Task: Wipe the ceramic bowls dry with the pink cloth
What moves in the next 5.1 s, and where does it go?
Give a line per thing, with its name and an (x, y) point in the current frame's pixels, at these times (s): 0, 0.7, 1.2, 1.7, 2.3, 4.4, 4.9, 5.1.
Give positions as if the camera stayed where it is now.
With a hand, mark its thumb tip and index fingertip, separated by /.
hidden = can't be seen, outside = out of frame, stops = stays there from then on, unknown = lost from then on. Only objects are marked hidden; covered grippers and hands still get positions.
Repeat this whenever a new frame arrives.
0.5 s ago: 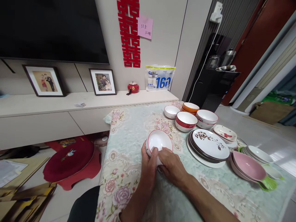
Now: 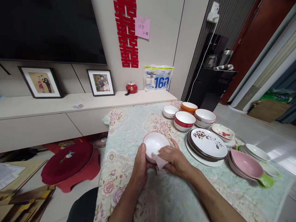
white ceramic bowl with red rim and floral print: (157, 146) (172, 162) (166, 156) (166, 157) (163, 158) (168, 163) (164, 158) (165, 155)
pink cloth: (160, 162) (180, 143) (168, 151) (177, 145) (165, 153) (179, 154) (170, 151) (170, 151)
left hand: (145, 143)/(153, 146) (167, 162)/(162, 162) (168, 159)/(162, 159) (166, 157)/(157, 162) (167, 157)/(162, 157) (168, 163)/(164, 165) (165, 156)/(166, 157) (162, 154)/(162, 155)
right hand: (161, 161)/(156, 160) (179, 135)/(180, 144) (168, 156)/(160, 147) (176, 135)/(171, 139) (166, 151)/(160, 145) (174, 141)/(172, 145) (170, 143)/(165, 137) unknown

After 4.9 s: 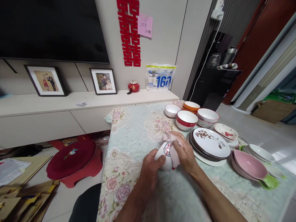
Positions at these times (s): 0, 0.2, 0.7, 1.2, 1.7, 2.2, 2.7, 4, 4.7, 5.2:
white ceramic bowl with red rim and floral print: (166, 156) (167, 153) (166, 157) (174, 157) (168, 163) (168, 159) (174, 159) (175, 160) (167, 161) (176, 159)
pink cloth: (173, 149) (172, 150) (172, 151) (186, 143) (176, 156) (177, 149) (188, 147) (190, 147) (174, 154) (191, 147)
left hand: (167, 154)/(168, 156) (165, 152)/(165, 153) (168, 156)/(167, 157) (169, 158)/(168, 159) (172, 164)/(165, 165) (169, 160)/(164, 163) (168, 159)/(167, 162) (169, 161)/(170, 159) (172, 163)/(168, 164) (166, 159)/(168, 161)

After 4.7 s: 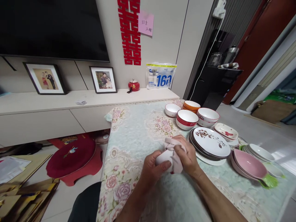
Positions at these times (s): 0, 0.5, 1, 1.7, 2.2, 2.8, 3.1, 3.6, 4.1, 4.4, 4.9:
white ceramic bowl with red rim and floral print: (167, 160) (176, 158) (166, 159) (168, 151) (166, 156) (176, 158) (167, 160) (171, 155) (173, 159) (167, 160) (168, 152)
pink cloth: (174, 154) (191, 146) (169, 155) (182, 143) (173, 151) (175, 153) (176, 154) (186, 147) (188, 149) (173, 153) (181, 144)
left hand: (172, 162)/(168, 163) (166, 159)/(168, 161) (174, 162)/(170, 160) (162, 151)/(164, 147) (169, 157)/(165, 161) (169, 158)/(169, 159) (170, 159)/(163, 164) (163, 154)/(164, 153) (167, 158)/(166, 159) (170, 159)/(162, 163) (162, 152)/(163, 149)
right hand: (175, 146)/(168, 143) (186, 133)/(180, 141) (170, 153)/(164, 147) (183, 133)/(173, 132) (174, 146)/(169, 135) unknown

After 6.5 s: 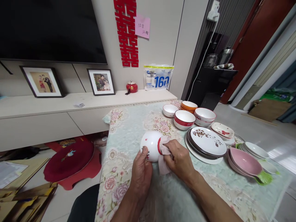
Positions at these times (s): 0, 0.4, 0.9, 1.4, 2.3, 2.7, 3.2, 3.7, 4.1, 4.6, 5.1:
white ceramic bowl with red rim and floral print: (152, 146) (156, 146) (164, 150) (165, 149) (159, 148) (157, 145) (155, 144) (153, 145) (154, 144) (155, 145) (156, 145)
pink cloth: (164, 155) (170, 148) (177, 137) (172, 139) (162, 147) (159, 165) (155, 156) (155, 157) (158, 163) (159, 162) (161, 161)
left hand: (149, 144)/(151, 139) (153, 146)/(157, 142) (171, 162)/(165, 167) (170, 163)/(166, 148) (156, 147)/(150, 138) (155, 148)/(147, 137) (149, 144)/(140, 139) (148, 144)/(142, 139) (153, 146)/(145, 140) (152, 146)/(145, 139) (156, 147)/(146, 139)
right hand: (168, 150)/(163, 147) (172, 142)/(170, 139) (174, 139)/(171, 134) (171, 143)/(170, 134) (162, 152)/(160, 138) (155, 160)/(148, 154) (161, 161)/(149, 158) (160, 161)/(147, 158) (158, 165)/(148, 159) stops

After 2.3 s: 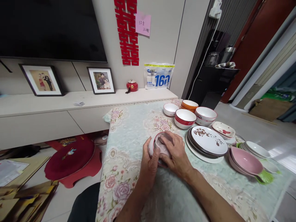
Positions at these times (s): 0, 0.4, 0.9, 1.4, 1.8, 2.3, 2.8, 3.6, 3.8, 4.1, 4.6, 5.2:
white ceramic bowl with red rim and floral print: (160, 147) (158, 145) (156, 144) (154, 144) (155, 144) stops
pink cloth: (163, 146) (160, 165) (155, 155) (156, 156) (159, 162) (160, 161) (162, 160) (156, 153) (161, 161) (156, 157) stops
left hand: (156, 146)/(151, 137) (156, 147)/(148, 136) (150, 143)/(140, 138) (149, 143)/(142, 138) (154, 145)/(146, 139) (153, 145)/(146, 138) (157, 146)/(147, 138) (151, 144)/(146, 137) (156, 146)/(147, 137) (149, 143)/(145, 136) (151, 144)/(148, 138) (151, 144)/(145, 138)
right hand: (163, 151)/(161, 137) (156, 159)/(149, 153) (162, 160)/(150, 157) (161, 160)/(148, 157) (159, 164)/(148, 158) (159, 165)/(148, 158) (158, 163)/(150, 158) (163, 162)/(149, 155) (159, 162)/(152, 160) (162, 164)/(148, 157) stops

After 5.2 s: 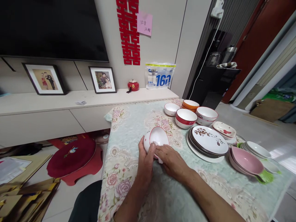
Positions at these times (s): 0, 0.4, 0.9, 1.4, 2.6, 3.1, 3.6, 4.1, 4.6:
white ceramic bowl with red rim and floral print: (157, 141) (157, 142) (153, 141) (169, 156) (164, 158) (158, 149) (164, 156) (159, 148) (164, 154)
pink cloth: (158, 155) (158, 158) (169, 136) (169, 138) (168, 145) (167, 158) (171, 145) (167, 156) (173, 144)
left hand: (152, 143)/(146, 136) (151, 142)/(149, 136) (145, 139)/(149, 136) (162, 146)/(166, 142) (167, 155)/(162, 142) (160, 149)/(147, 136) (166, 155)/(160, 141) (161, 148)/(148, 136) (165, 153)/(160, 140)
right hand: (163, 160)/(150, 155) (156, 165)/(150, 156) (171, 141)/(167, 137) (173, 141)/(169, 131) (176, 146)/(169, 138) (166, 143)/(162, 145) (175, 147)/(172, 138) (165, 143)/(162, 144) (175, 145)/(171, 138)

